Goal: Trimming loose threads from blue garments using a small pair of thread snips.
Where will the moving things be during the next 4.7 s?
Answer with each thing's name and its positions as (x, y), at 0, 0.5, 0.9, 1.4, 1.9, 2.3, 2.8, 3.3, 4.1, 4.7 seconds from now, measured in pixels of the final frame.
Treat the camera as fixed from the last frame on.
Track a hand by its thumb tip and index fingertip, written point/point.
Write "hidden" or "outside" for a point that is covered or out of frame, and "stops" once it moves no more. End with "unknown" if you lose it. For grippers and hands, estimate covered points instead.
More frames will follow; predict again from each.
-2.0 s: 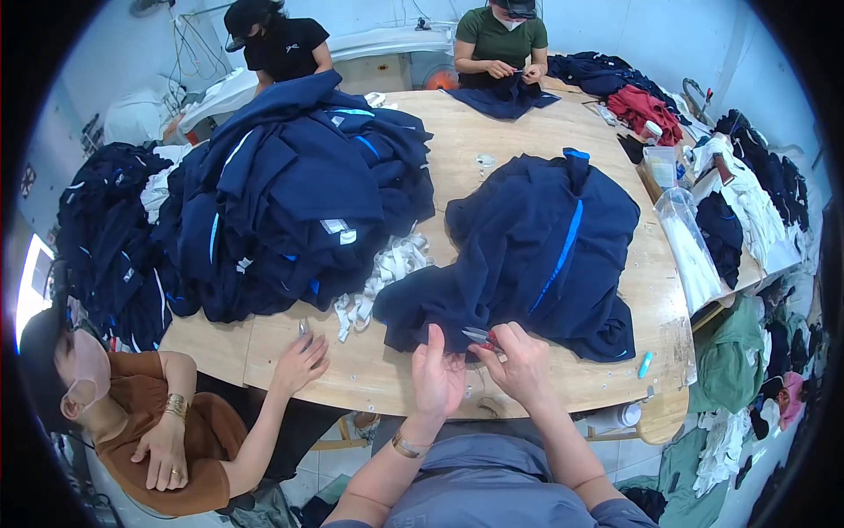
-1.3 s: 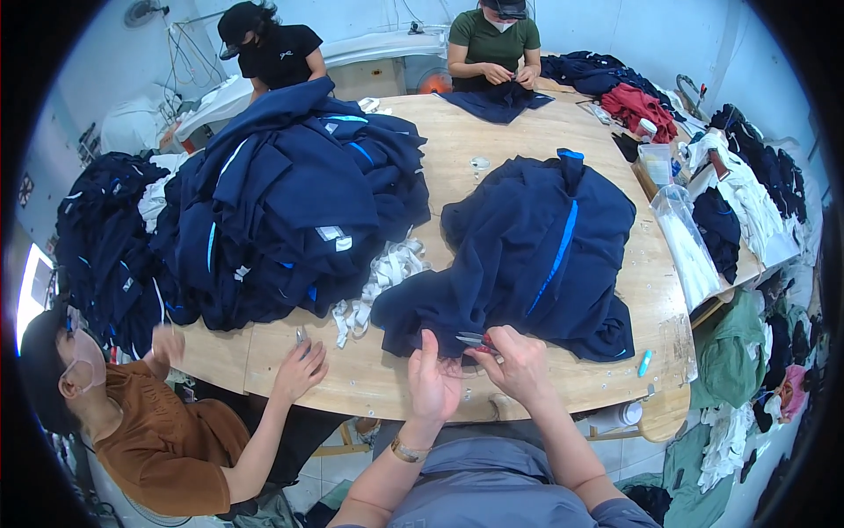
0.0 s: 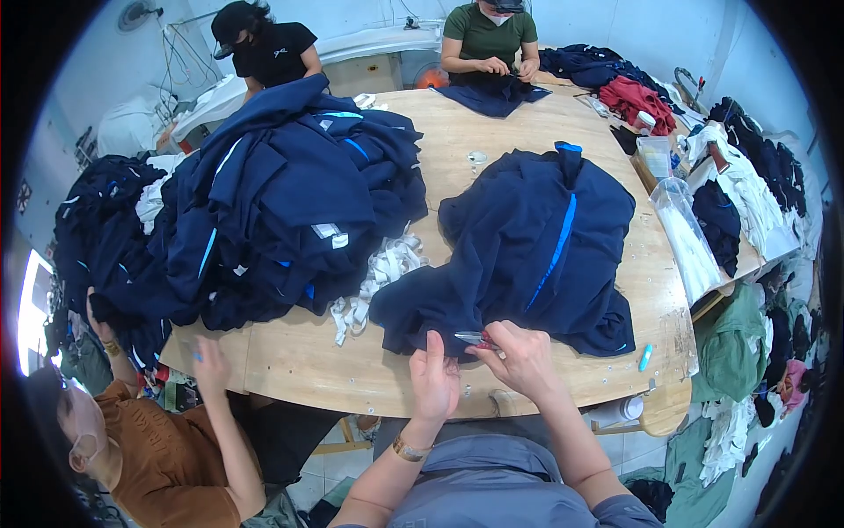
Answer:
red-handled thread snips: (479, 341) (486, 336) (493, 335) (499, 344) (461, 352) (516, 339) (466, 356) (502, 330) (487, 335) (485, 339)
left hand: (427, 331)/(456, 333) (429, 330)/(453, 335) (436, 330)/(457, 323) (428, 328)/(444, 320) (455, 344)/(461, 342) (439, 326)/(458, 322) (455, 336)/(467, 338) (427, 324)/(454, 319) (427, 329)/(452, 324) (424, 331)/(451, 326)
right hand: (471, 351)/(494, 344) (474, 349)/(497, 344) (466, 346)/(485, 341) (467, 360)/(476, 358) (479, 349)/(476, 329) (492, 330)/(498, 323) (480, 336)/(480, 325) (487, 338)/(500, 341) (474, 342)/(495, 342) (470, 346)/(493, 346)

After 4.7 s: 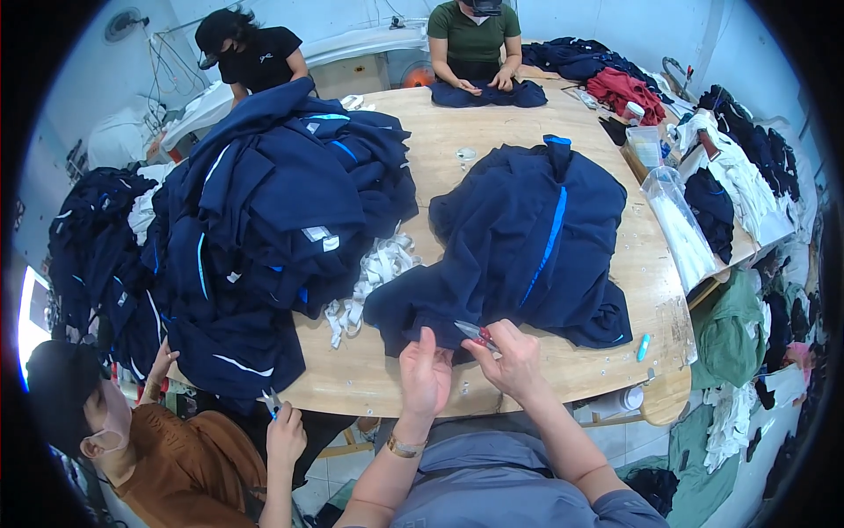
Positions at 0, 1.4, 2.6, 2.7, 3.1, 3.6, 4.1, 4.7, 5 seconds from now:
red-handled thread snips: (479, 335) (473, 348) (474, 334) (475, 331) (475, 326) (477, 326) (480, 331) (477, 336) (490, 314)
left hand: (417, 330)/(444, 324) (402, 328)/(437, 316) (442, 333)/(442, 320) (445, 334)/(442, 321) (453, 337)/(452, 328) (427, 339)/(443, 331) (416, 331)/(429, 315) (435, 335)/(433, 318) (435, 335)/(435, 313)
right hand: (465, 343)/(488, 342) (461, 359)/(483, 353) (462, 340)/(465, 340) (462, 339)/(464, 338) (467, 335)/(470, 330) (466, 331)/(468, 332) (469, 341)/(482, 335) (462, 346)/(480, 338) (476, 325)/(486, 325)

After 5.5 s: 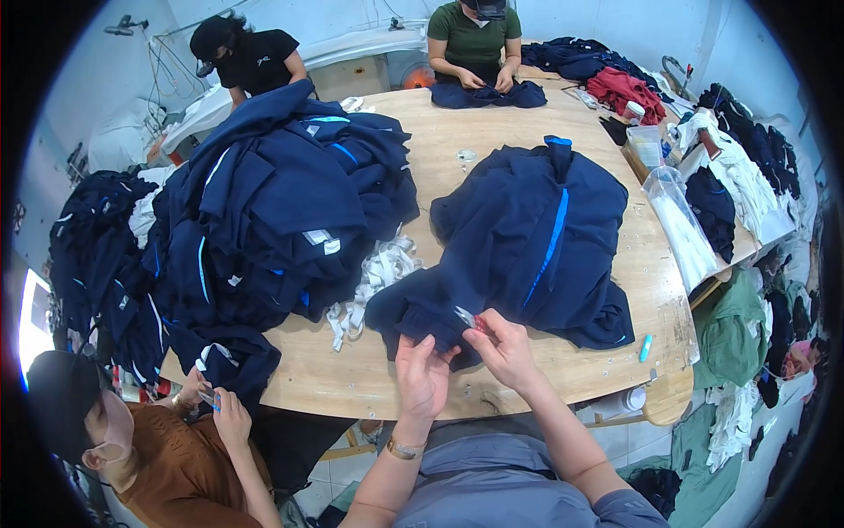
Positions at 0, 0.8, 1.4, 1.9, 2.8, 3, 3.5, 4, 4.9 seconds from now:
red-handled thread snips: (475, 322) (481, 334) (494, 304) (536, 284) (505, 340) (482, 352) (529, 366) (499, 343) (481, 343)
left hand: (427, 339)/(425, 311) (413, 341)/(435, 312) (423, 332)/(413, 308) (410, 310)/(415, 335) (413, 321)/(442, 312) (433, 331)/(455, 324) (426, 328)/(434, 311) (452, 341)/(443, 320) (454, 347)/(448, 334)
right hand: (467, 331)/(480, 331) (459, 339)/(482, 321) (484, 329)/(497, 300) (502, 298)/(519, 301) (490, 331)/(489, 312) (468, 347)/(468, 326) (484, 377)/(485, 370) (469, 348)/(472, 349) (471, 356)/(493, 342)

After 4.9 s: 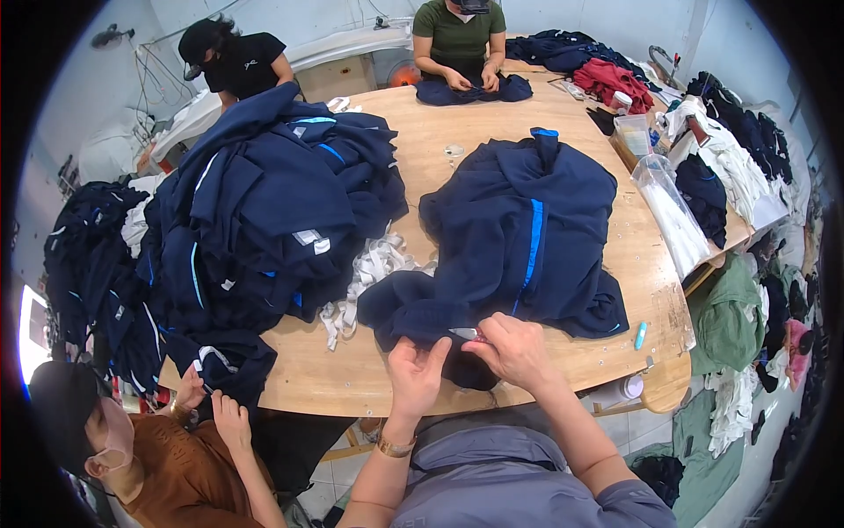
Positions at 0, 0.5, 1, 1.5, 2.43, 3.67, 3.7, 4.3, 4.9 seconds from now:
red-handled thread snips: (473, 335) (469, 359) (480, 340) (469, 341) (496, 310) (488, 350) (485, 334) (473, 326) (474, 330)
left hand: (447, 341)/(440, 328) (441, 339)/(439, 327) (428, 331)/(426, 315) (432, 335)/(432, 322) (431, 336)/(431, 319) (431, 326)/(434, 311) (431, 327)/(434, 312) (439, 333)/(443, 324) (439, 336)/(441, 324)
right hand: (464, 349)/(486, 335) (458, 348)/(464, 333) (458, 361)/(478, 342) (457, 354)/(483, 344) (477, 321)/(485, 311) (468, 375)/(472, 354) (470, 358)/(479, 341) (468, 341)/(489, 328) (468, 345)/(489, 330)

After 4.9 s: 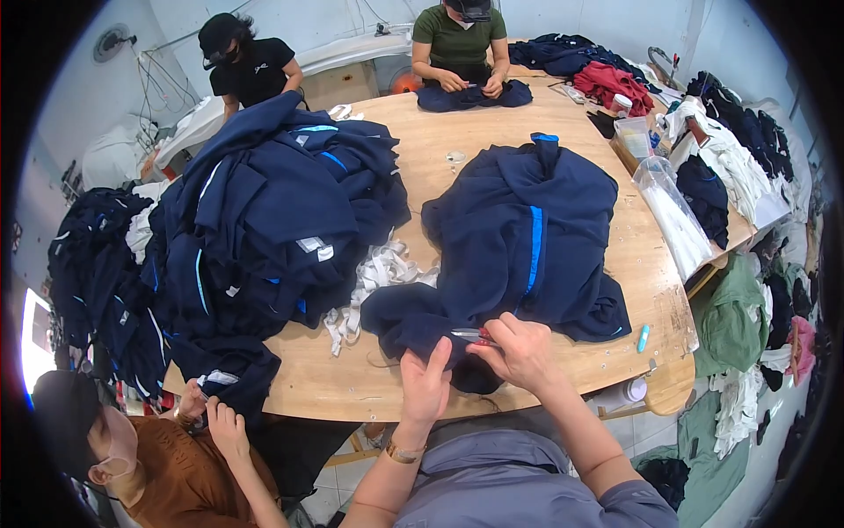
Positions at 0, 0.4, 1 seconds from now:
red-handled thread snips: (476, 335) (485, 321) (495, 333)
left hand: (442, 341)/(444, 329) (438, 337)/(439, 319) (420, 326)/(427, 314)

